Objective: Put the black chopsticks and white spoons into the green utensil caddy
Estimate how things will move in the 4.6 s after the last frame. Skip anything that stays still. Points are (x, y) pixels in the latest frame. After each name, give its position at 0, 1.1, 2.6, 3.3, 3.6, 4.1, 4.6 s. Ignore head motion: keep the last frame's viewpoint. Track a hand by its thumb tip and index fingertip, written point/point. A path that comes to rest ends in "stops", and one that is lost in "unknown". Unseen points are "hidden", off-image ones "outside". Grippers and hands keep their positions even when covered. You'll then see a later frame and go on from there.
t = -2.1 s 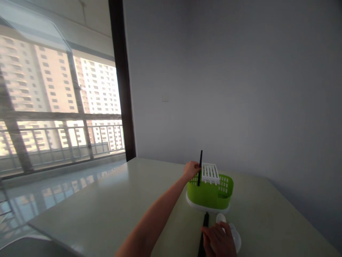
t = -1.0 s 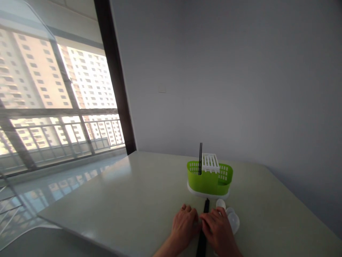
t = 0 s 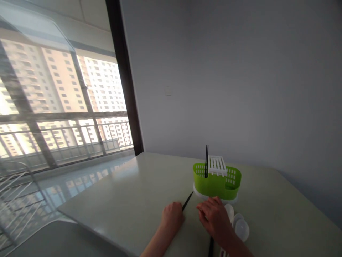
pair of black chopsticks: (182, 210) (194, 209) (205, 162) stops
pair of black chopsticks: (212, 238) (212, 238) (212, 238) (198, 224) (190, 217) (210, 203) (212, 210)
left hand: (178, 214)/(179, 212) (196, 208)/(197, 206) (196, 163)/(196, 159) (191, 229)/(192, 224) (183, 223)/(184, 221) (202, 219)/(204, 216) (204, 220)/(203, 224)
right hand: (201, 211)/(197, 213) (195, 224)/(196, 228) (208, 205)/(206, 201) (219, 198)/(217, 194) (210, 203)/(210, 208) (202, 212)/(200, 208) (204, 219)/(201, 213)

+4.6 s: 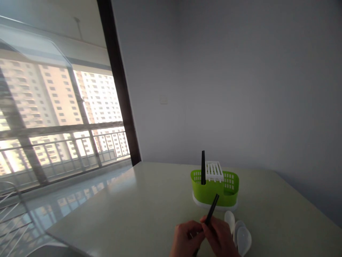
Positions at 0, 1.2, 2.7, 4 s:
pair of black chopsticks: (208, 220) (187, 156) (200, 167) (200, 167)
left hand: (206, 231)/(205, 235) (193, 164)/(191, 165) (198, 173)/(200, 169) (202, 163)/(200, 162)

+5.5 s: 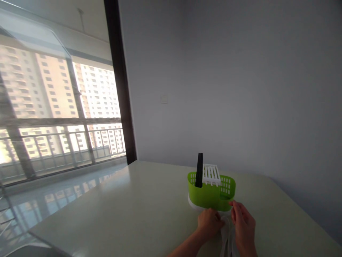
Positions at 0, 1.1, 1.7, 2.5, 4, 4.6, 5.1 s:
white spoon: (224, 230) (193, 167) (199, 175) (194, 177) stops
white spoon: (230, 241) (230, 241) (230, 241) (230, 241) (196, 176) stops
left hand: (222, 223)/(221, 222) (189, 159)/(188, 161) (196, 170)/(195, 171) (215, 211)/(215, 209) (191, 166)/(191, 164) stops
right hand: (235, 203)/(230, 205) (223, 207)/(222, 208) (223, 207)/(221, 209) (238, 202)/(233, 204) (228, 203)/(225, 205) stops

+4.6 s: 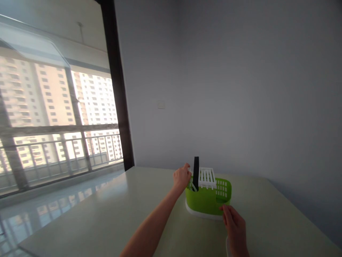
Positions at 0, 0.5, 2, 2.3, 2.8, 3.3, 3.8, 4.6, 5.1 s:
white spoon: hidden hidden (201, 226) (187, 168) (190, 180) (191, 181) (235, 174) stops
left hand: (187, 172)/(189, 167) (188, 171)/(190, 167) (196, 207)/(197, 210) (180, 159)/(179, 161) (188, 172)/(188, 171) (188, 177)/(190, 171) (184, 216)/(183, 222) (189, 228)/(187, 233) (188, 227)/(187, 233)
right hand: (224, 207)/(222, 210) (224, 207)/(222, 210) (239, 204)/(233, 207) (234, 204)/(230, 206) (232, 204)/(228, 208) (231, 204)/(228, 208) (220, 210)/(221, 202) (220, 209)/(221, 201) (219, 204)/(221, 204)

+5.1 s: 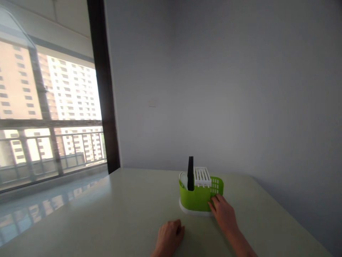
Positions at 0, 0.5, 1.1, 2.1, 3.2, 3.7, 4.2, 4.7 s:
green utensil caddy: (200, 194) (218, 187) (237, 184) (239, 183) stops
left hand: (181, 228)/(179, 234) (181, 227)/(179, 234) (180, 226)/(179, 233) (179, 225)/(176, 233) (180, 225)/(177, 232) (179, 224)/(176, 233) (203, 188)/(202, 187) (230, 181)/(228, 180)
right hand: (211, 202)/(212, 202) (232, 193)/(232, 192) (251, 190)/(251, 192) (207, 228)/(209, 233) (206, 232)/(206, 236) (206, 232)/(206, 236) (204, 233)/(202, 234) (201, 233)/(200, 232)

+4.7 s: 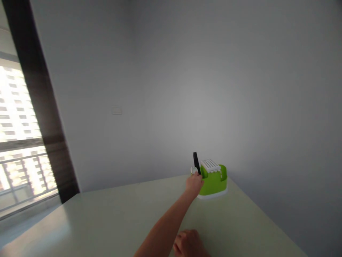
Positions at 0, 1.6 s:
green utensil caddy: (211, 181) (153, 213)
left hand: (202, 181)/(201, 180) (132, 195)/(131, 189)
right hand: (177, 247)/(176, 247) (185, 246)/(188, 252)

